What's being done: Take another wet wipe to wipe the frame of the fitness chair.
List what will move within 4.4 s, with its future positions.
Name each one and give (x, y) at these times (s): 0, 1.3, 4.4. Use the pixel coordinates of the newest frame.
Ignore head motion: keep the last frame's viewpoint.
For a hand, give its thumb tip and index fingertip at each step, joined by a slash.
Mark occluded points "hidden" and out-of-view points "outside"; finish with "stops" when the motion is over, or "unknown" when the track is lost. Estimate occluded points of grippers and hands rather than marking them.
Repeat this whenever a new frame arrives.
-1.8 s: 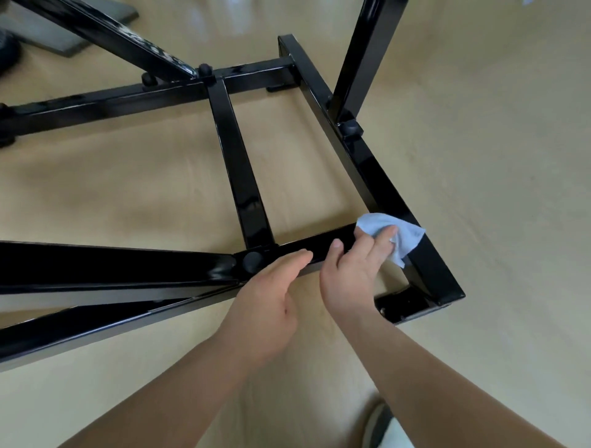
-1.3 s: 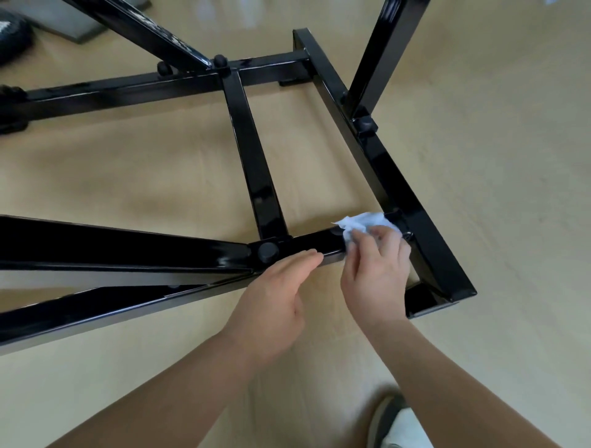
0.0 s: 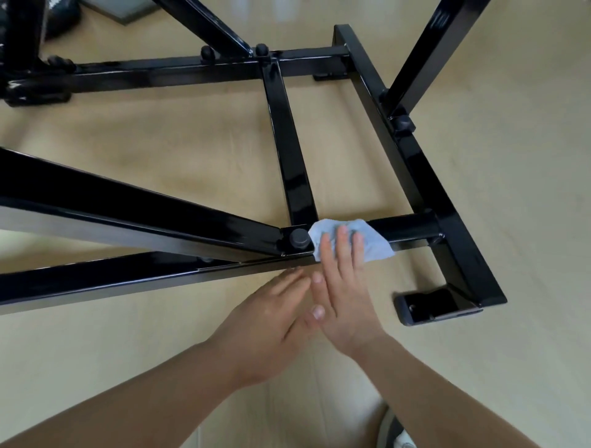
white wet wipe: (349, 240) (341, 245) (268, 271)
left hand: (319, 306)/(317, 264) (308, 304)/(305, 283) (301, 271)/(307, 264)
right hand: (316, 276)/(327, 236) (341, 268)/(337, 241) (369, 268)/(358, 247)

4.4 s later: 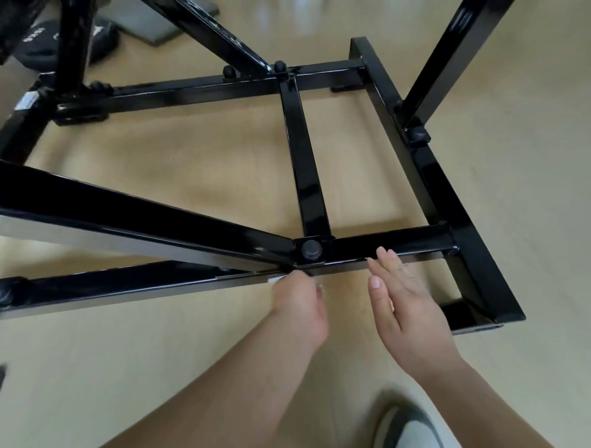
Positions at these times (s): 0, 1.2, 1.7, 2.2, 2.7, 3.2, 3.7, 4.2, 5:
white wet wipe: (281, 280) (293, 126) (166, 250) (60, 226) (55, 224) (132, 233) (133, 243) (19, 201) (57, 221)
left hand: (312, 281)/(318, 274) (163, 271)/(178, 270) (112, 281)/(123, 267) (28, 277)/(47, 269) (58, 269)/(77, 269) (105, 281)/(118, 274) (151, 274)/(165, 276) (94, 287)/(107, 266) (120, 280)/(129, 276)
right hand: (377, 281)/(368, 259) (277, 139)/(281, 136) (98, 296)/(184, 206) (31, 211)/(79, 163) (52, 210)/(69, 162) (130, 206)/(138, 185) (122, 220)/(157, 187) outside/(52, 157) (32, 225)/(81, 164)

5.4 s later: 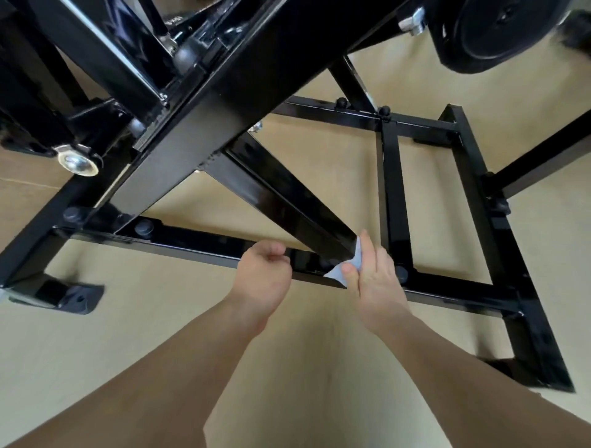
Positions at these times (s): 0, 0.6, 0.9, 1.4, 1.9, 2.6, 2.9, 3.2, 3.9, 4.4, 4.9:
white wet wipe: (348, 264) (334, 254) (311, 235) (260, 172) (173, 246) (124, 183) (89, 220) (114, 206) (81, 209) (91, 198) (132, 163)
left hand: (282, 260)/(287, 248) (297, 264)/(301, 248) (261, 250)/(269, 235) (265, 243)/(254, 230) (163, 198)/(211, 212) (132, 142)/(166, 162) (87, 191)/(119, 207) (122, 178)/(133, 196) (83, 194)/(74, 213) (100, 180)/(90, 196) (158, 130)/(209, 147)
right hand: (350, 261)/(362, 234) (335, 249)/(353, 222) (316, 230)/(326, 200) (247, 216)/(251, 178) (137, 272)/(112, 210) (144, 96)/(174, 46) (148, 103)/(177, 46) (153, 100)/(180, 45) (149, 130)/(149, 18) (146, 125)/(162, 21) (123, 100)/(136, 36)

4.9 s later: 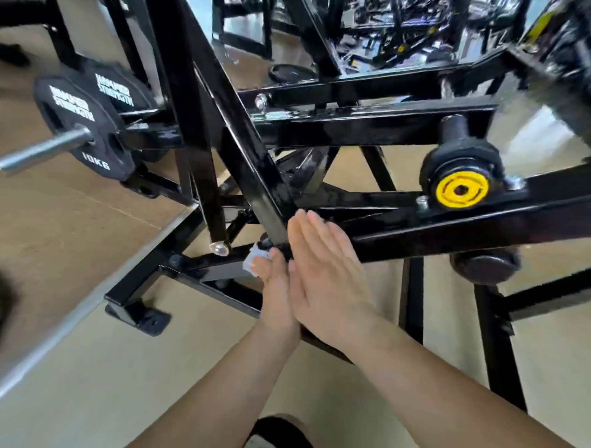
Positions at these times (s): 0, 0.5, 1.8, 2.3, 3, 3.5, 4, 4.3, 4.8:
white wet wipe: (256, 260) (311, 252) (461, 243) (341, 243) (490, 113) (426, 129) (506, 122) (492, 123) (466, 125)
left hand: (280, 248)/(299, 254) (343, 224)/(303, 239) (505, 298)/(486, 240) (353, 252)/(330, 224) (504, 124)/(487, 148) (428, 78)/(436, 100) (512, 124)/(503, 142) (534, 138)/(537, 154) (501, 156)/(521, 158)
right hand: (293, 260)/(297, 218) (497, 275)/(479, 233) outside (463, 147)/(440, 157) (537, 110)/(525, 133) (519, 120)/(533, 150) (520, 108)/(537, 150) (522, 113)/(541, 155) (562, 88)/(530, 117)

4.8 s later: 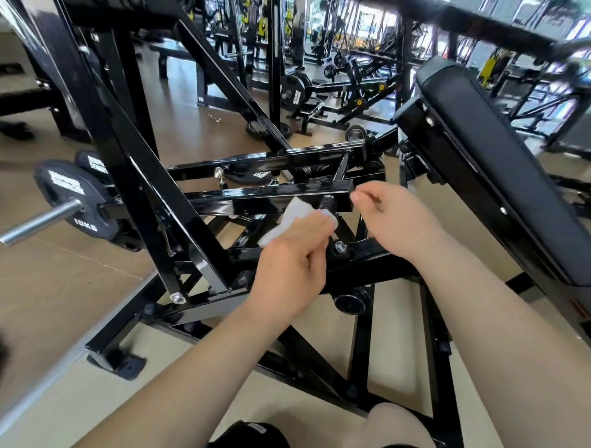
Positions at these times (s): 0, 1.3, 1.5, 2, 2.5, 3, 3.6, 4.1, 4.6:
white wet wipe: (294, 220) (394, 235) (406, 214) (274, 298) (207, 282) (203, 216) (169, 178) (185, 206) (195, 288)
left hand: (315, 237)/(329, 237) (406, 273)/(411, 235) (402, 235)/(408, 210) (261, 279)/(273, 266) (196, 254)/(211, 268) (110, 203)/(116, 196) (127, 250)/(122, 225) (146, 301)/(153, 275) (170, 313)/(180, 313)
right hand: (356, 191)/(352, 204) (432, 226)/(412, 205) (429, 225)/(411, 204) (280, 264)/(275, 241) (215, 240)/(212, 252) (213, 187)/(211, 204) (140, 236)/(167, 184) (165, 271)/(175, 223) (194, 326)/(191, 305)

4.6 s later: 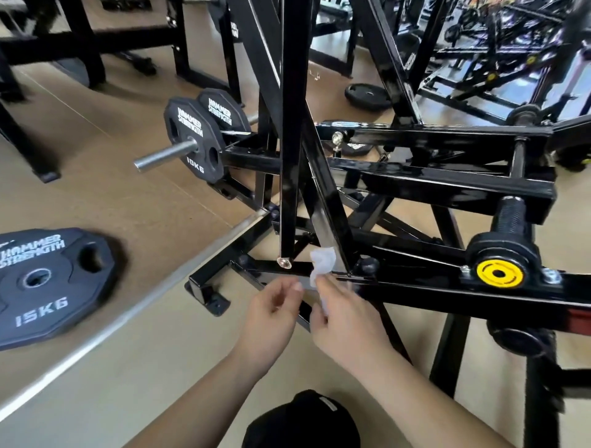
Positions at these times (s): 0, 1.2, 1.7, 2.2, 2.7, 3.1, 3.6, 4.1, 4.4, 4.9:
white wet wipe: (322, 264) (308, 270) (311, 267) (294, 267) (253, 265) (267, 263) (288, 275) (274, 264) (271, 270) (263, 270)
left hand: (299, 286)/(306, 287) (323, 290)/(328, 271) (305, 269)/(314, 262) (300, 277)/(304, 264) (261, 265)/(259, 262) (274, 267)/(279, 263) (284, 275)/(301, 277) (271, 253)/(268, 276) (266, 261)/(255, 264) (258, 264)/(248, 272)
right hand: (316, 304)/(315, 281) (330, 254)/(332, 222) (313, 259)/(336, 219) (315, 257)/(337, 218) (314, 255)/(337, 218) (315, 254)/(337, 218) (315, 253)/(337, 219) (318, 252)/(339, 220) stops

